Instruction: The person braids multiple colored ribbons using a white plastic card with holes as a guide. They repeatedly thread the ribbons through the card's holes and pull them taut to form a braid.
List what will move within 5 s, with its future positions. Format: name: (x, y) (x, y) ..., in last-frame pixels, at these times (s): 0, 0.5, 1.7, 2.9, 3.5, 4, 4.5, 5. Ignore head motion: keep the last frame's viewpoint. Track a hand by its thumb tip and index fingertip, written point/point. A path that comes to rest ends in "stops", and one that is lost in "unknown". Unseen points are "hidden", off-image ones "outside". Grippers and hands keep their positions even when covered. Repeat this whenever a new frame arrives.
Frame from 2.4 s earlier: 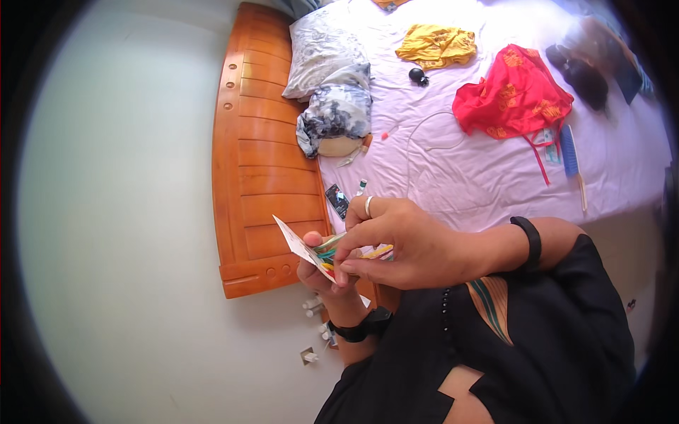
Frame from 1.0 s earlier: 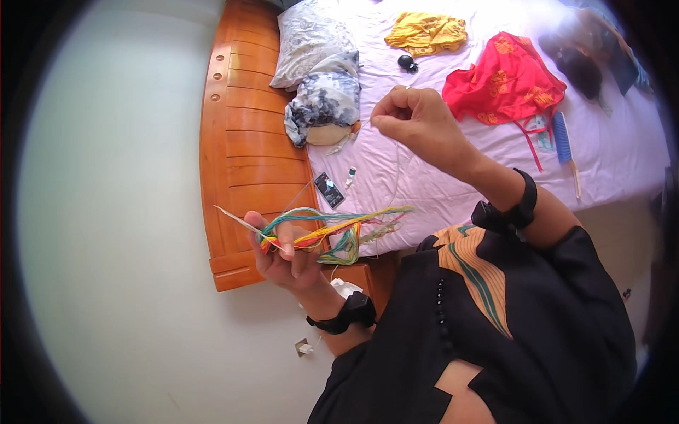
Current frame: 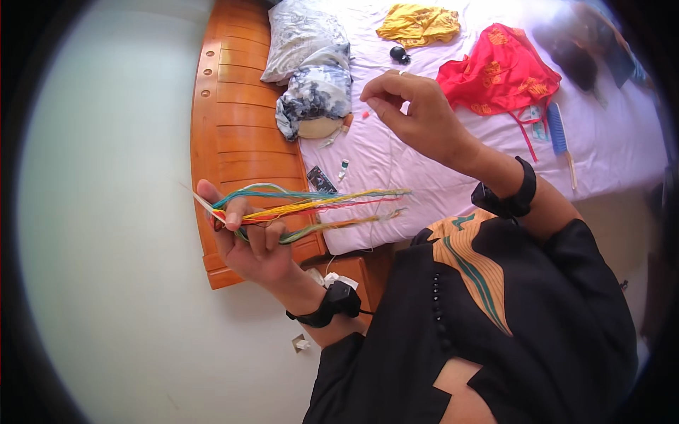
white holed card with colored threads: (214, 212) (210, 209) (309, 172) (339, 151) (348, 145) (331, 149) (320, 159) (340, 111)
left hand: (208, 217)/(202, 179) (211, 214)/(202, 174) (280, 194)/(312, 174) (360, 156)/(343, 130) (361, 164)/(344, 137) (341, 181)/(323, 152) (340, 176)/(325, 149) (362, 217)/(365, 207)
right hand: (375, 104)/(371, 98) (363, 134)/(360, 130) (345, 182)/(326, 169) (354, 150)/(350, 149) (362, 137)/(349, 135) (341, 139)/(336, 148) (332, 147)/(323, 153) (349, 97)/(338, 112)

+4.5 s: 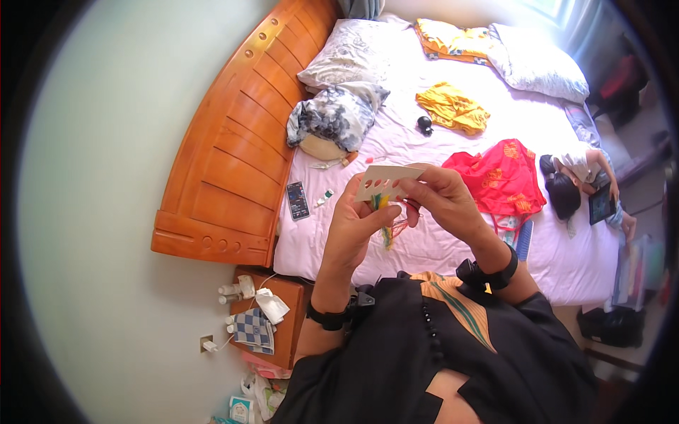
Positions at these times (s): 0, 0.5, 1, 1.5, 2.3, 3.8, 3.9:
white holed card with colored threads: (384, 184) (426, 157) (441, 140) (460, 140) (499, 109) (469, 154) (469, 156)
left hand: (394, 208)/(384, 177) (383, 252)/(388, 244) (381, 244)/(388, 246) (386, 235)/(390, 244) (367, 243)/(384, 247) (452, 183)/(434, 139) (454, 183)/(437, 143)
right hand: (409, 182)/(391, 182) (451, 155)/(433, 159) (460, 152)/(441, 144) (459, 154)/(433, 155) (501, 120)/(472, 108) (478, 137)/(442, 144) (477, 141)/(442, 154)

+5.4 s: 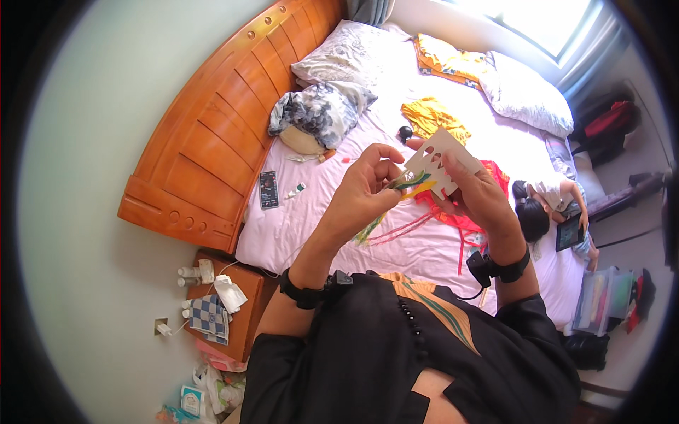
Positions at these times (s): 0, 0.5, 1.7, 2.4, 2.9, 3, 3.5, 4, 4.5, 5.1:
white holed card with colored threads: (437, 166) (438, 166) (518, 106) (426, 172) (426, 170) (425, 169) (429, 167) (427, 163) (421, 171) (424, 165)
left hand: (401, 195)/(402, 163) (392, 195)/(393, 164) (312, 289)/(304, 276) (415, 191)/(408, 155) (409, 189)/(406, 161) (414, 191)/(408, 160) (401, 189)/(397, 163) (403, 189)/(402, 166) (412, 187)/(406, 162) (401, 186)/(398, 161)
right hand: (447, 154)/(418, 152) (447, 151)/(419, 144) (522, 111)/(492, 109) (436, 165)/(417, 184) (438, 160)/(414, 172) (439, 161)/(413, 171) (441, 160)/(416, 174) (442, 153)/(415, 173) (435, 161)/(412, 184) (437, 159)/(412, 172)

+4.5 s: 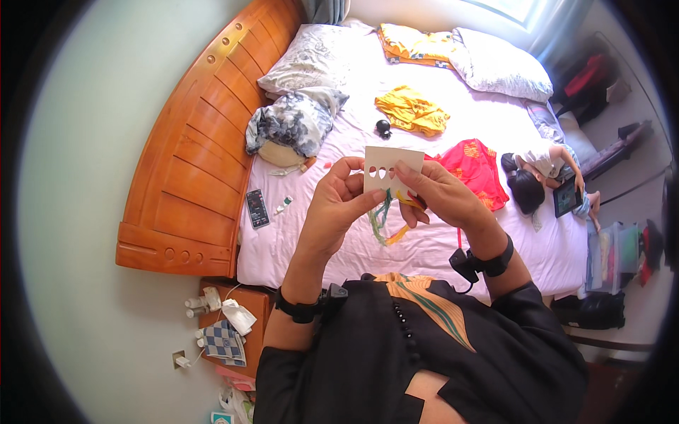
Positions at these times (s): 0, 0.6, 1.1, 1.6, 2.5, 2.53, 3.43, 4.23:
white holed card with colored threads: (390, 174) (393, 167) (396, 165) (400, 156) (482, 97) (484, 97) (516, 96) (500, 99)
left hand: (384, 193)/(374, 167) (372, 193)/(366, 168) (371, 193)/(367, 174) (362, 191)/(365, 189) (326, 238)/(326, 243) (323, 241)/(323, 246) (288, 241)/(300, 246) (295, 231)/(293, 232)
right hand: (402, 162)/(384, 188) (404, 159)/(383, 176) (409, 154)/(385, 178) (414, 147)/(388, 174) (502, 96)/(465, 99) (505, 96)/(469, 103) (515, 105)/(502, 106) (491, 124)/(488, 114)

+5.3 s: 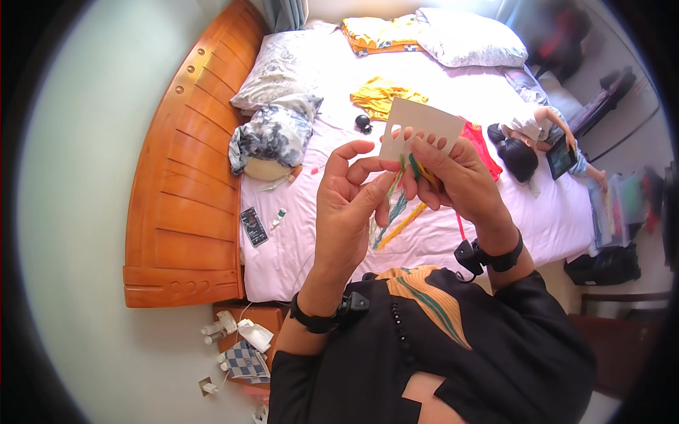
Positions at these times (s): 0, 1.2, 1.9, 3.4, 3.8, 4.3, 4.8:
white holed card with colored threads: (419, 136) (483, 169) (513, 204) (387, 198) (393, 192) (401, 183) (441, 158)
left hand: (386, 177)/(370, 147) (262, 246)/(261, 239) (271, 209)/(269, 201) (375, 221)/(364, 191) (374, 217)/(370, 187) (370, 224)/(374, 208) (352, 225)/(359, 218)
right hand: (421, 138)/(392, 148) (486, 174)/(478, 184) (514, 209)/(509, 216) (390, 200)/(380, 226) (390, 196)/(385, 221) (394, 191)/(389, 211) (426, 169)/(414, 193)

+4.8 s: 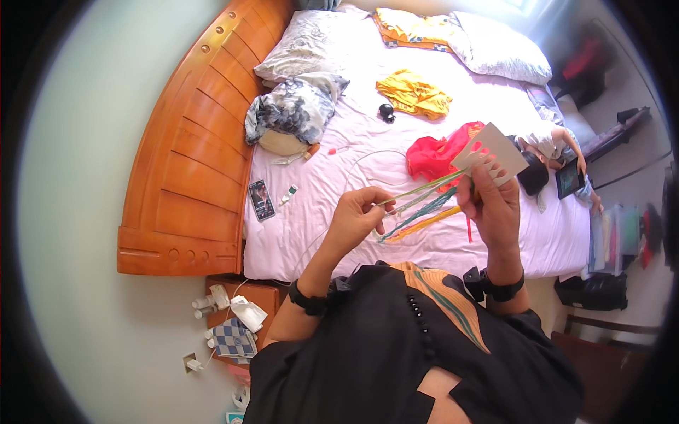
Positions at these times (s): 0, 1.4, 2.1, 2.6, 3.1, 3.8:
white holed card with colored threads: (489, 157) (541, 139) (559, 142) (565, 156) (581, 216) (576, 187)
left hand: (384, 209)/(393, 203) (344, 204)/(350, 206) (307, 198)/(314, 204) (308, 248)/(311, 260) (309, 314)/(306, 297) (385, 301)/(399, 284)
right hand: (482, 164)/(466, 185) (539, 144)/(526, 140) (559, 145)/(546, 129) (565, 164)/(547, 149) (573, 219)/(556, 223) (577, 194)/(559, 190)

